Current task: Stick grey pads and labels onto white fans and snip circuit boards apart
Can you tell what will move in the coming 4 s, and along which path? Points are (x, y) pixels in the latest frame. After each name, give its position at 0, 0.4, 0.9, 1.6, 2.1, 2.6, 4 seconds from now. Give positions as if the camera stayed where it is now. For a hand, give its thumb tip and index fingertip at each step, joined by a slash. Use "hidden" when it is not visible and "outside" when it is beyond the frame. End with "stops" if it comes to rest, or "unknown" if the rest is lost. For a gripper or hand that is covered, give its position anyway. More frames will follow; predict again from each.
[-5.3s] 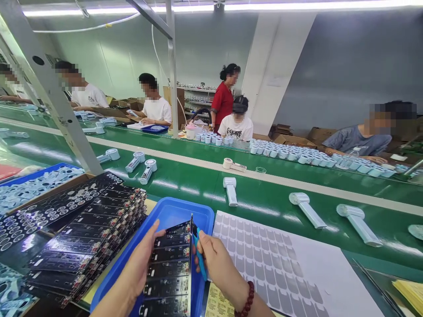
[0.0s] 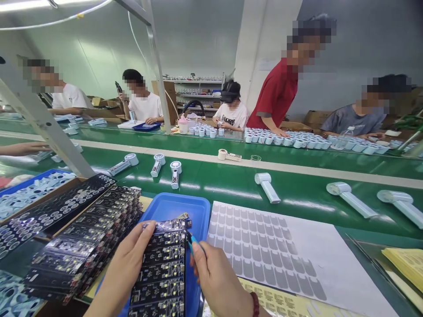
black circuit board panel: (161, 269) (160, 267) (159, 274) (154, 273) (155, 272) (153, 257) (158, 262)
blue-handled cutters: (192, 241) (191, 239) (185, 250) (186, 263) (184, 259) (184, 262) (180, 273)
left hand: (157, 225)/(155, 221) (164, 227)/(170, 228) (166, 237)/(169, 238) (159, 240)/(155, 235) (158, 245)/(163, 243) (153, 246)/(148, 256) (155, 255)/(152, 257)
right hand: (191, 239)/(192, 266) (187, 223)/(193, 252) (189, 234)/(188, 266) (184, 247)/(187, 279) (189, 236)/(188, 265) (183, 252)/(182, 286) (187, 257)/(189, 291)

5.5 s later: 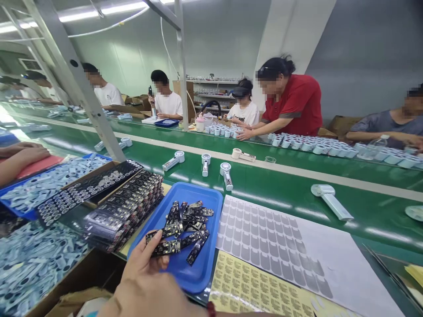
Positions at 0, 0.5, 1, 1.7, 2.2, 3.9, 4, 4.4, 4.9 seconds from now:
black circuit board panel: (164, 244) (163, 252) (168, 251) (169, 252) (180, 215) hidden hidden hidden hidden
blue-handled cutters: hidden (193, 244) (197, 243) (199, 242) (183, 281) hidden hidden hidden (193, 250)
white handheld fan: (226, 175) (226, 175) (226, 175) (226, 175) (226, 175) (271, 176) (275, 181) (308, 225) (322, 224)
left hand: (169, 231)/(162, 237) (167, 241)/(160, 244) (169, 242)/(164, 242) (167, 247)/(167, 242) (187, 209)/(182, 206) (263, 181)/(258, 184) unknown

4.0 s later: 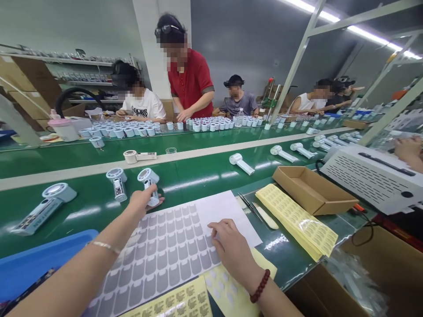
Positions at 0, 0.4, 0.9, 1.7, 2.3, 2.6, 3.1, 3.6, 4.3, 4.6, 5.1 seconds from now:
white handheld fan: (148, 192) (132, 266) outside outside outside outside outside outside outside (146, 297) (154, 236)
right hand: (219, 240)/(206, 230) (218, 239)/(208, 227) (217, 239)/(211, 226) outside outside outside/(166, 252) (224, 233)/(219, 231) (208, 276)/(209, 283) outside (169, 308)/outside (211, 240)/(207, 234)

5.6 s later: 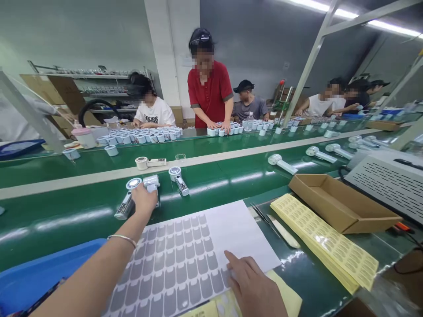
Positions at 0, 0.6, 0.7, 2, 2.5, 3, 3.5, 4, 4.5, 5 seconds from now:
white handheld fan: (152, 187) (184, 187) stops
white handheld fan: (178, 180) (186, 185) (185, 199) outside outside outside outside (178, 294) (173, 282) (157, 200)
left hand: (160, 182)/(153, 179) (190, 185)/(191, 188) (187, 203)/(192, 206) (141, 310)/outside outside/(175, 315) outside/(176, 309) outside/(177, 311) (158, 290)/(173, 279) (159, 279)/(172, 267) (162, 208)/(160, 202)
right hand: (235, 272)/(224, 254) (233, 271)/(225, 254) (231, 271)/(225, 255) outside (219, 306)/(220, 313) outside outside outside outside (205, 227)/(203, 213)

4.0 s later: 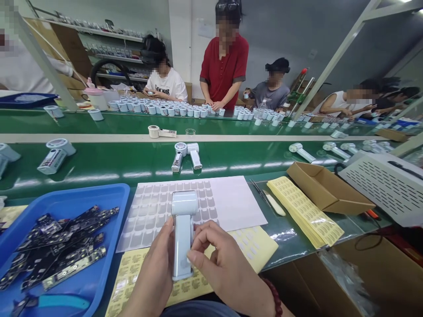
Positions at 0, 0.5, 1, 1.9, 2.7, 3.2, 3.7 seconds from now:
white handheld fan: (183, 231) (179, 223) (167, 164) stops
white handheld fan: (56, 156) (56, 156) (56, 156) (56, 156) (40, 133) hidden (118, 234)
left hand: (174, 216)/(184, 215) (176, 210)/(183, 207) (176, 166)/(174, 162) (193, 155)/(195, 156) unknown
right hand: (190, 258)/(193, 260) (189, 245)/(189, 249) (210, 186)/(209, 177) (211, 185)/(214, 180) (210, 184)/(210, 177) (211, 183)/(209, 173) (206, 176)/(208, 172)

